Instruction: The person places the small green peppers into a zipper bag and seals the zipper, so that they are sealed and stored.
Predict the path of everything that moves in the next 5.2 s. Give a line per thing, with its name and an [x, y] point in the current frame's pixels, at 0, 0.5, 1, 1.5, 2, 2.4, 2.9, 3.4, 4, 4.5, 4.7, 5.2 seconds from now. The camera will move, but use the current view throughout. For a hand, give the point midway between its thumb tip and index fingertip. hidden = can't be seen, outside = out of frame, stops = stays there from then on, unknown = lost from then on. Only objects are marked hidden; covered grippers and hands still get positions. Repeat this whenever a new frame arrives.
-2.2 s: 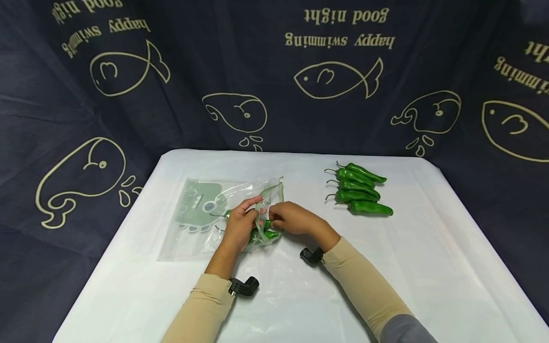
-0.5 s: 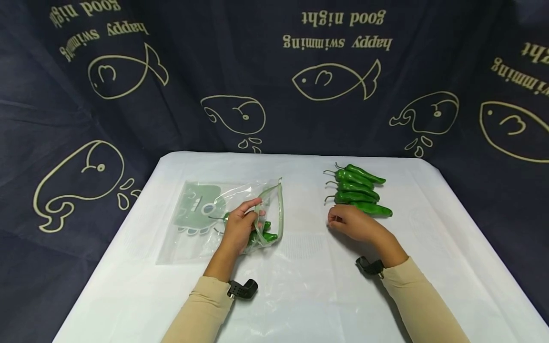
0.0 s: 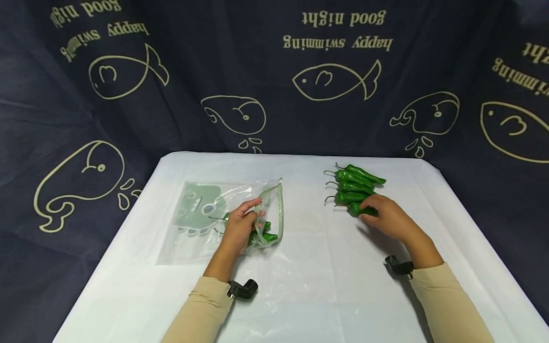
small green pepper: [367, 210] [368, 209] [367, 209] [366, 209] [362, 210] [356, 212] [340, 210] [321, 212] [309, 214] [298, 215] [295, 215] [289, 216]
right hand: [362, 215] [370, 211] [370, 211] [369, 212] [366, 213] [361, 214] [344, 214] [325, 217] [312, 217] [301, 218] [297, 217] [291, 218]

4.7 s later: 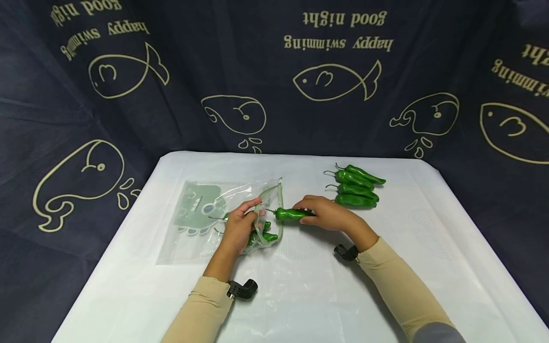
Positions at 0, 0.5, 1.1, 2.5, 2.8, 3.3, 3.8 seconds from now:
small green pepper: [295, 215] [289, 216] [281, 216] [273, 216] [272, 215] [270, 215] [266, 214]
right hand: [297, 217] [291, 218] [284, 218] [281, 217] [279, 217] stops

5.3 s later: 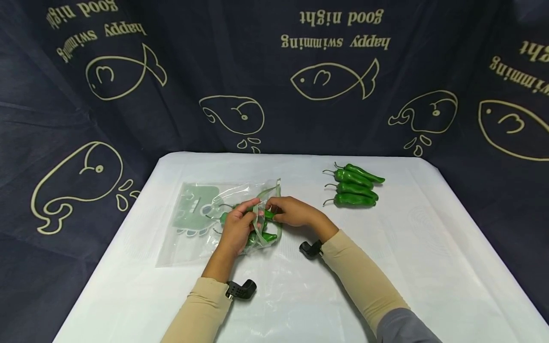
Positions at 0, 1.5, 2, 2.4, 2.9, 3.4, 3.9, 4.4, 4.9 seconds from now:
small green pepper: [254, 212] [243, 210] stops
right hand: [270, 216] [268, 218] [268, 219] [276, 215] [302, 205] [325, 202] [342, 202] [351, 201] [358, 202]

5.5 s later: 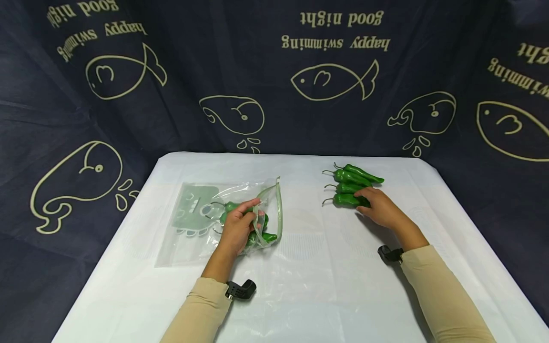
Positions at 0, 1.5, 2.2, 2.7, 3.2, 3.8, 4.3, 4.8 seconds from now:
small green pepper: [353, 200] [348, 202] [340, 204] [334, 205] [323, 206] [311, 209] [305, 212] [296, 217]
right hand: [358, 202] [355, 205] [347, 206] [341, 205] [330, 208] [318, 211] [311, 214] [302, 218]

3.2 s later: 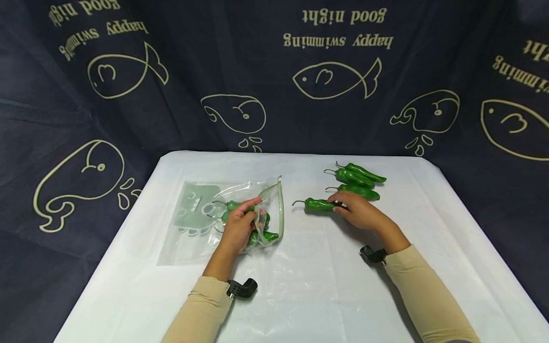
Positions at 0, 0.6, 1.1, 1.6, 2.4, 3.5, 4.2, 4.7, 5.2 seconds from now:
small green pepper: [325, 206] [313, 208] [306, 211] [298, 217] [288, 219] [280, 216] stops
right hand: [332, 207] [320, 210] [312, 214] [304, 218] [292, 221] [284, 218] stops

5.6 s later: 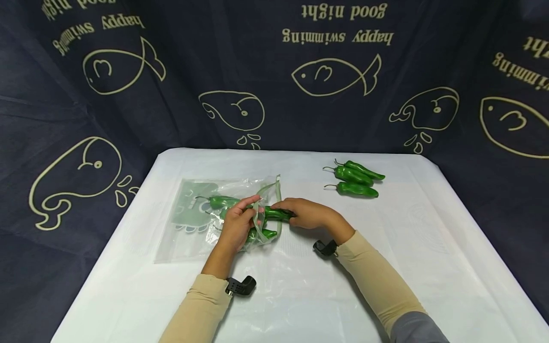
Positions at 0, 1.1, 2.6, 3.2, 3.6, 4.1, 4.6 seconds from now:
small green pepper: [274, 213] [267, 213] [260, 215] stops

